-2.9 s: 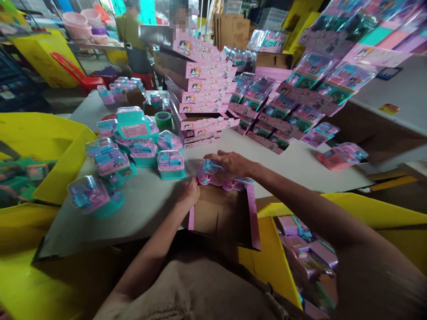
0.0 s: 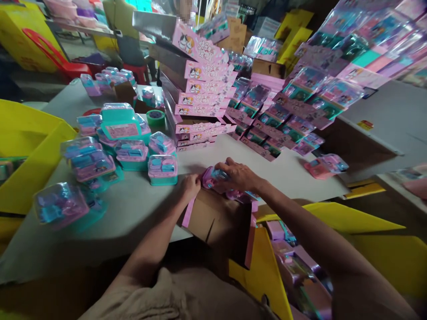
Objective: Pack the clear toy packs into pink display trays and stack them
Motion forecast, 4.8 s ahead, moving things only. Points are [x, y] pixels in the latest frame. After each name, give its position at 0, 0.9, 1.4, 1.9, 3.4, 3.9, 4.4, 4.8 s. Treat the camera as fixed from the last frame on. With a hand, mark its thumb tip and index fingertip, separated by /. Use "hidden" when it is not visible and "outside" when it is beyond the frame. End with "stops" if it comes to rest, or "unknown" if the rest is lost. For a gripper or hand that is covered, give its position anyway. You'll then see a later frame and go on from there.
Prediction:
pink cardboard display tray: [219, 220] [213, 215] [210, 212] [209, 205] [202, 204] [201, 205] [203, 204] [204, 203]
purple toy pack with clear lid: [216, 180] [225, 181] stops
purple toy pack with clear lid: [242, 195] [242, 195] [247, 182] [242, 170] [238, 172] [240, 177] [242, 177] [232, 181]
right hand: [218, 183]/[216, 170] [224, 170]/[223, 150] [254, 200]/[252, 196] [245, 188]/[241, 189] [229, 192]/[228, 188] [228, 192]/[227, 184] unknown

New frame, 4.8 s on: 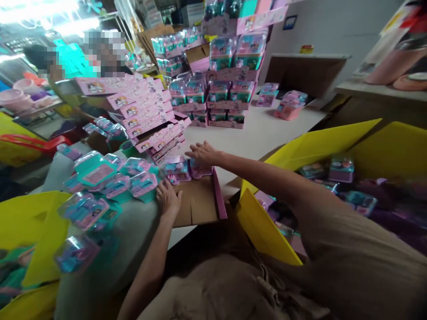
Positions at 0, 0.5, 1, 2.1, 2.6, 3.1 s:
purple toy pack with clear lid: [201, 166] [200, 163] [201, 166] [199, 161] [203, 158] [203, 158]
left hand: [177, 190]/[167, 180] [181, 176]/[178, 156] [181, 172]/[182, 149] [178, 169]/[180, 152] outside outside
right hand: [196, 169]/[186, 154] [198, 169]/[190, 159] [195, 172]/[184, 157] [201, 166]/[190, 146] unknown

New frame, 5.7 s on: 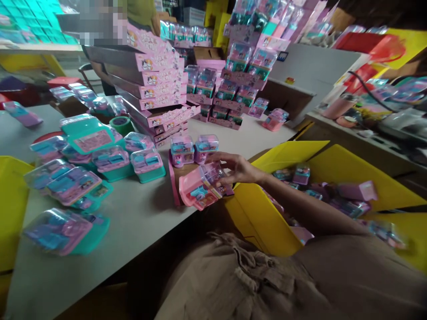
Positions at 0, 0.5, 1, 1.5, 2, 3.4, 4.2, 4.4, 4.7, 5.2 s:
pink cardboard display tray: [190, 178] [190, 178] [190, 178] [190, 178] [190, 178] [190, 178] [216, 182] [229, 198] stops
pink toy pack with clear lid: [202, 186] [198, 172] [212, 172] [216, 175] [227, 172] [214, 164] [213, 162] stops
pink toy pack with clear lid: hidden hidden [158, 224] [154, 208] [154, 208] [154, 208] [154, 208] [158, 208] [154, 211] [179, 196]
right hand: [215, 186]/[205, 165] [209, 157]/[202, 152] [216, 158]/[208, 156] [217, 158]/[200, 149] [237, 187]/[221, 139] [212, 173]/[204, 153] [226, 171]/[224, 169] [231, 156]/[225, 152] [192, 182]/[183, 180] [184, 173]/[167, 195]

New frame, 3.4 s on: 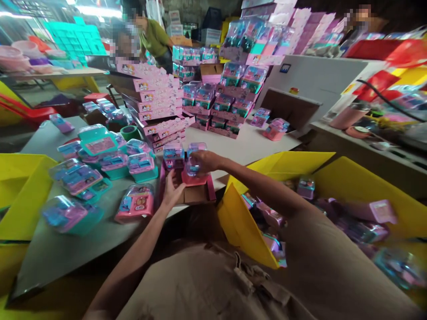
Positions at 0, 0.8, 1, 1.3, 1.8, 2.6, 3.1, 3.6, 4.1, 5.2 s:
pink cardboard display tray: [189, 188] [185, 183] [163, 198] stops
pink toy pack with clear lid: [135, 203] [135, 203] [139, 202] [138, 205] [152, 192] [138, 195] [129, 202] [129, 203] [139, 187] [140, 196]
left hand: [185, 181]/[174, 169] [193, 178]/[184, 166] [154, 184]/[133, 172] [148, 204]/[125, 192] [135, 188]/[132, 180] [144, 201]/[130, 192] [137, 201]/[127, 194] [137, 202]/[129, 195] [133, 208]/[118, 185] [135, 213]/[131, 196]
right hand: [194, 178]/[190, 159] [212, 177]/[211, 175] [216, 163]/[213, 159] [171, 183]/[165, 181] [161, 174]/[145, 192] [142, 201]/[137, 175] [138, 176]/[128, 179] [134, 176]/[131, 184] [152, 178]/[146, 177] [154, 202]/[143, 171]

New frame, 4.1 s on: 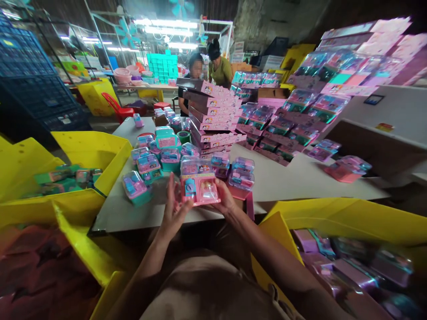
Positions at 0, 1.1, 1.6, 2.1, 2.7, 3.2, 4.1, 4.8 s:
pink toy pack with clear lid: [199, 182] [196, 190] [191, 199] [215, 169] [215, 177] [217, 177] stops
teal toy pack with clear lid: [137, 188] [137, 188] [137, 188] [137, 188] [137, 188] [137, 188] [137, 189] [240, 197]
left hand: [193, 198]/[182, 176] [189, 203]/[185, 188] [186, 210]/[181, 198] [204, 188]/[201, 185] [201, 192]/[203, 191] [218, 182]/[225, 165] [146, 184]/[126, 172] [232, 207]/[228, 181]
right hand: [211, 179]/[201, 176] [209, 199]/[200, 171] [208, 215]/[201, 178] [218, 175]/[216, 153] [208, 183]/[208, 165] [238, 189]/[235, 171] [202, 185]/[196, 177] [243, 200]/[236, 174]

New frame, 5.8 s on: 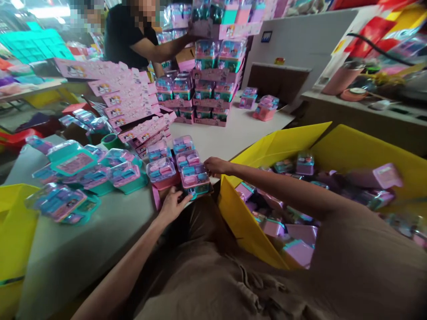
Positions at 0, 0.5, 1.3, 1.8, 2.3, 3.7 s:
teal toy pack with clear lid: [69, 205] [69, 205] [116, 209] [136, 206] [166, 182] [168, 188]
left hand: [192, 193]/[186, 199] [185, 204]/[183, 200] [99, 232]/[77, 205] [130, 230]/[121, 206] unknown
right hand: [206, 168]/[206, 174] [193, 182]/[183, 171] [118, 230]/[103, 192] [138, 231]/[116, 187] [157, 193]/[152, 170] [189, 185]/[182, 166]

